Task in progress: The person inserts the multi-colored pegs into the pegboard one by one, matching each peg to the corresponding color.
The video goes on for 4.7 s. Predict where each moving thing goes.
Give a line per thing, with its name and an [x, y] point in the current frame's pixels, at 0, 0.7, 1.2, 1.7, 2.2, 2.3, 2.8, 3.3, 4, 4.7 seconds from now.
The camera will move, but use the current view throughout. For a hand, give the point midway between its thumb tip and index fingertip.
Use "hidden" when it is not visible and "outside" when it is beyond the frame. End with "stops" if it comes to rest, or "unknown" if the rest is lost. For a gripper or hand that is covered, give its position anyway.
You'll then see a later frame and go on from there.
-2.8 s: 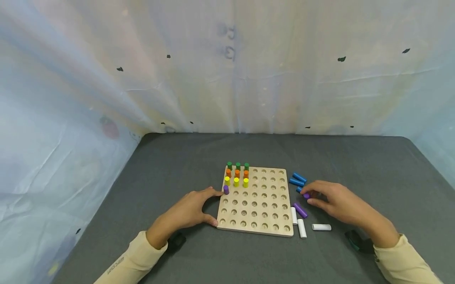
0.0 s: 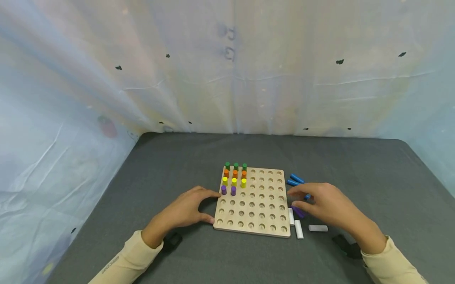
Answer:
purple peg: [299, 212] [296, 209] [297, 207] [297, 207] [297, 202] [297, 201] [296, 198] [296, 197] [271, 195] [249, 193]
right hand: [289, 201] [292, 210] [292, 209] [293, 208] [292, 203] [291, 202] [292, 201] [292, 200] [267, 197] [244, 194]

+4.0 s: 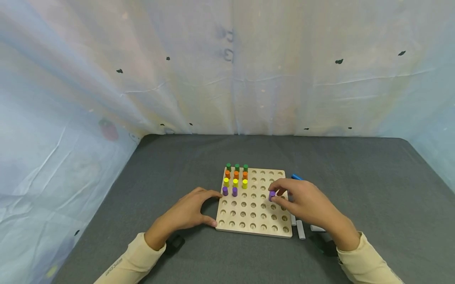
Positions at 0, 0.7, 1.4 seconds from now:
purple peg: [272, 196] [250, 194] [244, 192]
right hand: [268, 198] [245, 195] [240, 193]

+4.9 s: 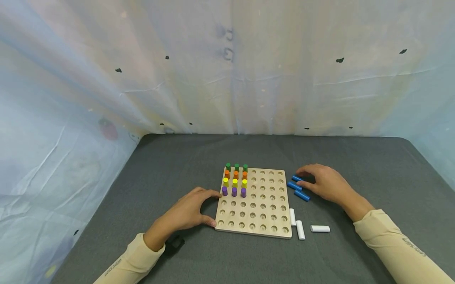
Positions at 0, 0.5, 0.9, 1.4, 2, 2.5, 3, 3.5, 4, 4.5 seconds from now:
blue peg: [297, 179] [297, 180] [297, 179] [297, 174] [299, 176] [287, 185] [245, 197] [224, 198] stops
right hand: [296, 179] [294, 181] [294, 179] [294, 174] [296, 177] [283, 188] [239, 200] [218, 200] stops

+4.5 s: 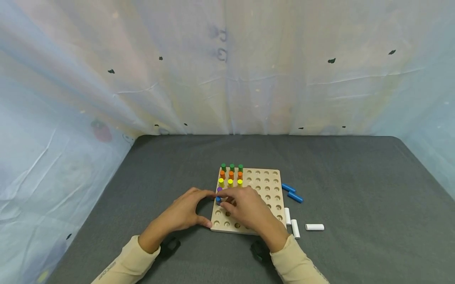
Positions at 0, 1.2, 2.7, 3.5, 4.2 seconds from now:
blue peg: [295, 197] [294, 196] [292, 192] [293, 190] [258, 193]
right hand: [216, 201] [292, 195] [290, 192] [288, 192] [253, 194]

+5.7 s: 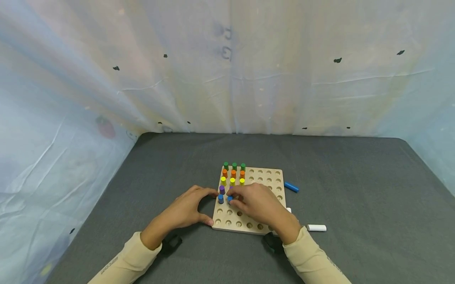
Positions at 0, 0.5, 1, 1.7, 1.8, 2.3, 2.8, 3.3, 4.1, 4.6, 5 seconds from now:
blue peg: [291, 187] [291, 187] [291, 187] [291, 187] [291, 188] [290, 194] [290, 191] [291, 186] [278, 188] [250, 190] [241, 199]
right hand: [225, 202] [242, 199] [283, 189] [287, 189] [287, 190] [287, 196] [287, 192] [287, 188] [272, 189] [245, 192] [236, 200]

